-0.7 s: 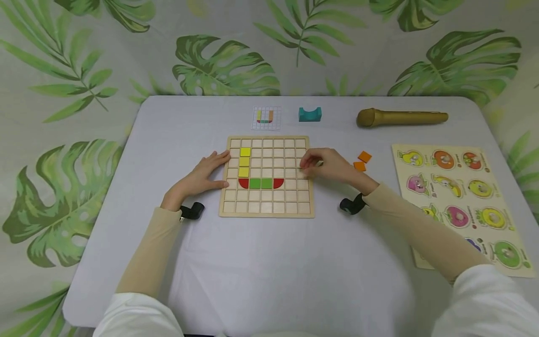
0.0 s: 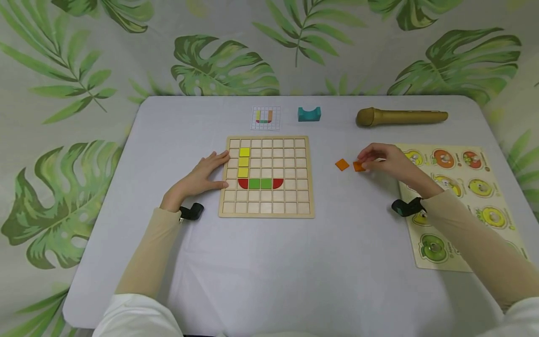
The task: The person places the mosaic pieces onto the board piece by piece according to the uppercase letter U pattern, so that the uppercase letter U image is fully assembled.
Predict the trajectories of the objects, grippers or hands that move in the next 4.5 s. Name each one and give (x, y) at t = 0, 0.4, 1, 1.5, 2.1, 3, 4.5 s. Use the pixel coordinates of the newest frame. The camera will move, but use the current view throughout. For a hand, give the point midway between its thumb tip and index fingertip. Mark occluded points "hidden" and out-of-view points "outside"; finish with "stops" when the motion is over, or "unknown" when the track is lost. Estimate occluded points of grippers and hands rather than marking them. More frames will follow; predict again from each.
orange square mosaic piece: (359, 166) (358, 166) (359, 165) (359, 167) (323, 164) (278, 171) (278, 173)
right hand: (361, 162) (361, 164) (360, 165) (361, 166) (326, 161) (279, 169) (357, 151)

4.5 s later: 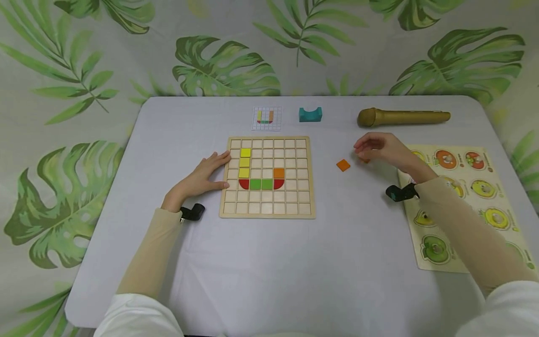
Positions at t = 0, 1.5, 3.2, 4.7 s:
orange square mosaic piece: (365, 157) (368, 156) (279, 162) (279, 163)
right hand: (358, 151) (366, 156) (282, 158) (345, 149)

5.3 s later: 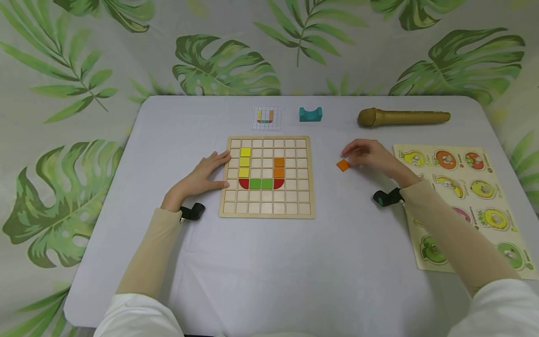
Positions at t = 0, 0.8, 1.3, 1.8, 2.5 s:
orange square mosaic piece: (343, 165) (340, 163) (317, 155) (287, 151) (279, 153)
right hand: (348, 157) (343, 161) (320, 151) (289, 147) (281, 150)

